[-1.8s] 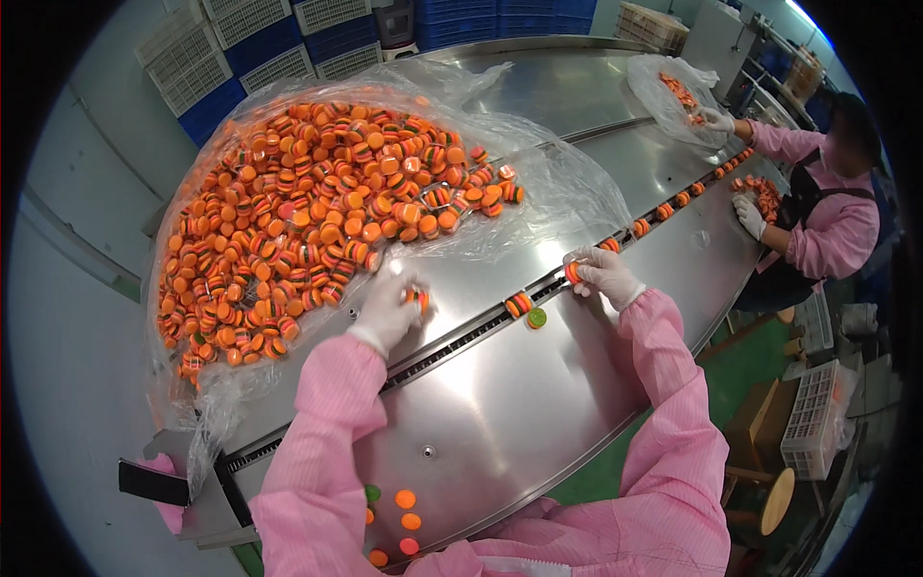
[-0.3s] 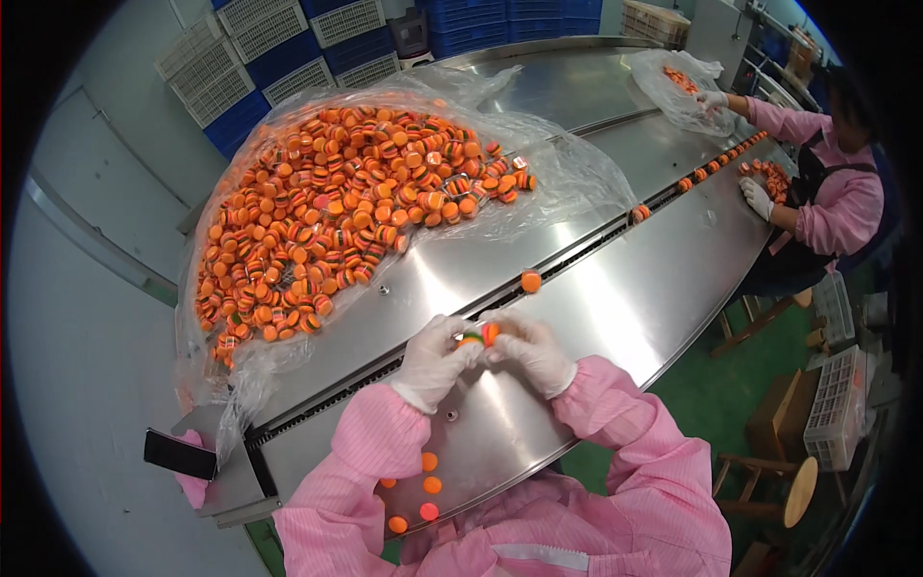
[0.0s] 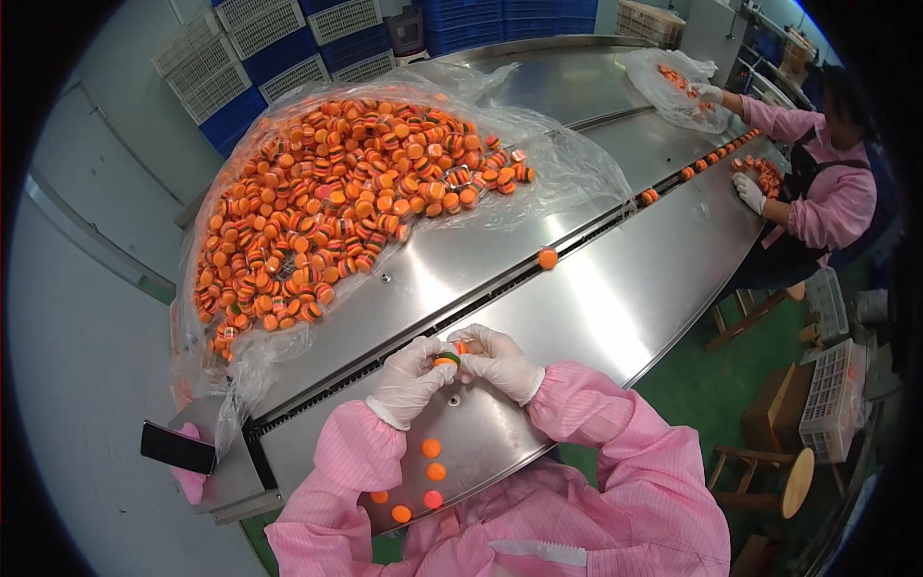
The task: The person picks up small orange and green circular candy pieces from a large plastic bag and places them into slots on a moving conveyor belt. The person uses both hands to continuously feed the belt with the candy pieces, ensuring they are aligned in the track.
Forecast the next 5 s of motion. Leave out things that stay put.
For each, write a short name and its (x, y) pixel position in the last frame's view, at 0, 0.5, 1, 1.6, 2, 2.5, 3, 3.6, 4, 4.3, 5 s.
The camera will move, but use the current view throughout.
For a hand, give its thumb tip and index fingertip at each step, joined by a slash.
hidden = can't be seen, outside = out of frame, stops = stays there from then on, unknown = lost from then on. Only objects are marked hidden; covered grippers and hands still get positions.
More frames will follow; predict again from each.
layered burger candy: (447, 359) (466, 376) (458, 383) (419, 401) (400, 396) (388, 395) (399, 400) (408, 412) (395, 395) (429, 333) (567, 195)
layered burger candy: (548, 258) (575, 242) (588, 234) (652, 167) (652, 167) (652, 167) (652, 167) (652, 167) (652, 167) (652, 167) hidden
left hand: (455, 369)/(457, 355) (468, 386)/(474, 377) (456, 393)/(465, 383) (432, 418)/(433, 397) (415, 429)/(417, 390) (398, 399)/(393, 381) (392, 414)/(393, 400) (400, 433)/(411, 416) (395, 403)/(399, 387) (329, 379)/(329, 357) (220, 284)/(204, 293)
right hand: (457, 359)/(450, 341) (558, 241)/(575, 223) (596, 221)/(590, 213) (435, 388)/(420, 376) (416, 396)/(401, 381) (409, 390)/(399, 376) (411, 399)/(402, 385) (412, 404)/(397, 399) (402, 388)/(388, 387) (433, 333)/(418, 323) (367, 258)/(368, 243)

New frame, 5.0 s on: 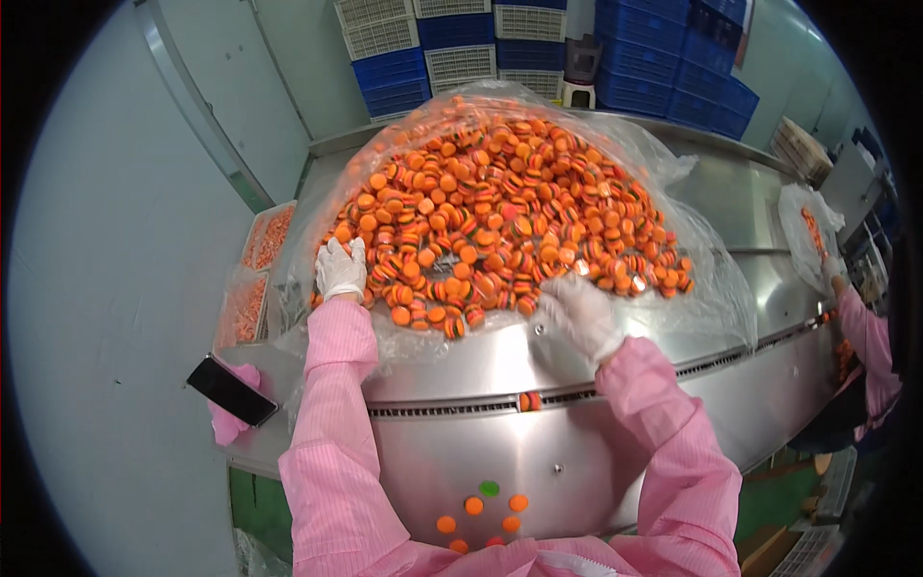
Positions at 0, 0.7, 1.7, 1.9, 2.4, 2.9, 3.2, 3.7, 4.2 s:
layered burger candy: hidden hidden hidden hidden hidden hidden hidden (439, 341) (415, 388)
left hand: (357, 242)/(331, 240) (377, 214)/(368, 195) (434, 236)/(438, 227) (438, 243)/(441, 234) (443, 261)/(444, 254) (444, 261)/(434, 234) (426, 327)/(410, 305) (444, 352)/(433, 330) (418, 403)/(413, 378)
right hand: (541, 305)/(545, 289) (476, 169)/(479, 161) (476, 204)/(471, 199) (479, 211)/(477, 204) (484, 228)/(481, 221) (490, 231)/(486, 214) (515, 233)/(507, 219) (461, 292)/(453, 286) (409, 322)/(409, 316)

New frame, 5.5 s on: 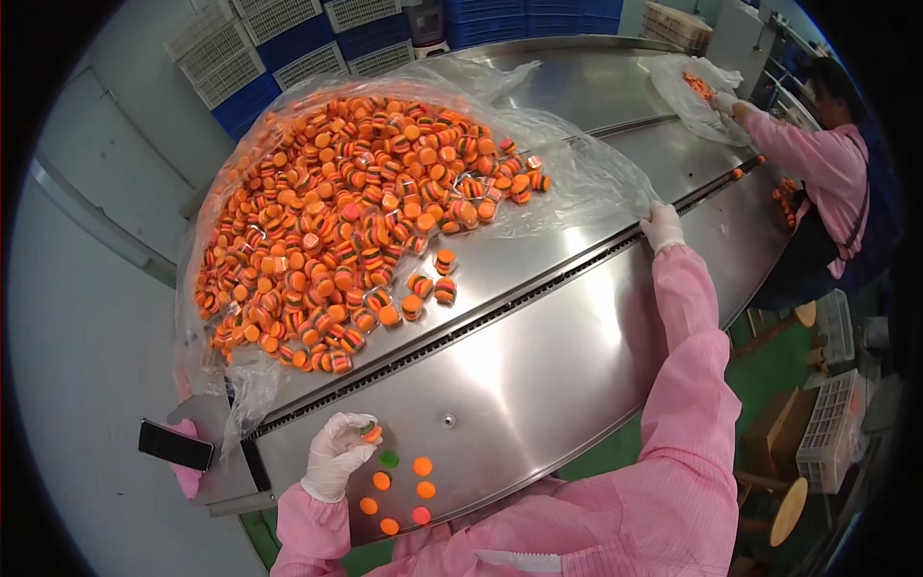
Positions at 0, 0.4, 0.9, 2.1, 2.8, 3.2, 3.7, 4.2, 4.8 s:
layered burger candy: (371, 433) (398, 437) (397, 455) (390, 472) (371, 469) (431, 359) (455, 331) stops
orange candy disc: hidden (558, 264) (483, 366) (382, 468) (368, 467) hidden hidden hidden hidden
layered burger candy: (340, 362) (340, 362) (340, 362) (340, 362) (340, 362) (338, 362) (365, 363) (391, 363) (391, 363)
layered burger candy: (446, 291) (446, 291) (446, 291) (446, 291) (446, 291) (446, 291) (443, 293) (473, 310) (502, 299)
layered burger candy: (352, 340) (352, 340) (352, 340) (352, 340) (352, 340) (352, 340) (352, 340) (351, 331) (397, 360)
left hand: (373, 451)/(365, 423) (397, 455)/(393, 426) (399, 478)/(397, 447) (374, 478)/(386, 442) (371, 486)/(381, 438) (335, 366)/(323, 359) (369, 387)/(373, 376) (366, 345)/(361, 329) (384, 342)/(381, 332)
right hand: (641, 220)/(648, 217) (559, 262)/(568, 258) (484, 369)/(473, 359) (406, 483)/(378, 462) (392, 485)/(379, 471) (425, 363)/(435, 349) (456, 293)/(447, 274) (463, 310)/(470, 285) (420, 306)/(418, 289)

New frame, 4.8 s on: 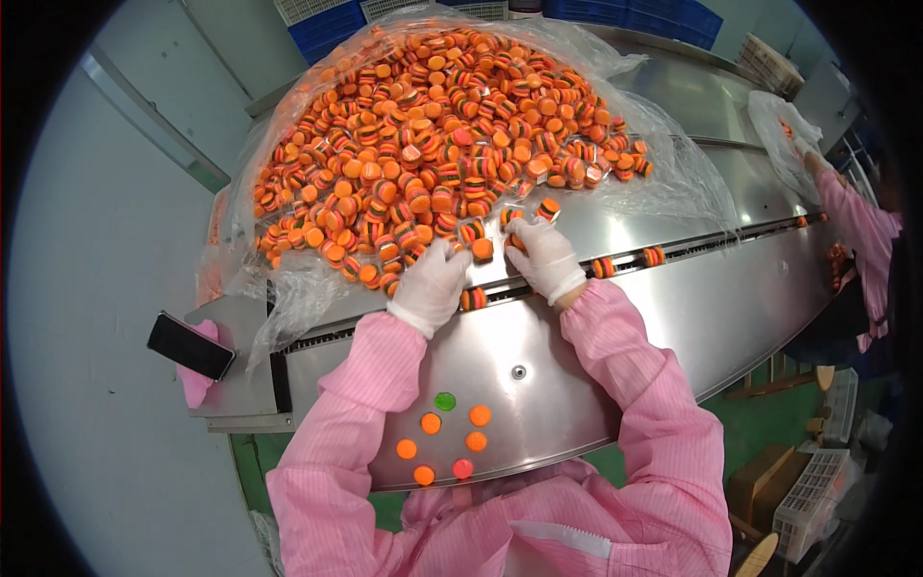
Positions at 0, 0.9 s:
layered burger candy: (593, 263) (636, 260)
layered burger candy: (454, 248) (466, 300)
left hand: (464, 276)/(464, 265) (447, 318)/(455, 306)
right hand: (510, 249)/(511, 232) (513, 231)/(510, 211)

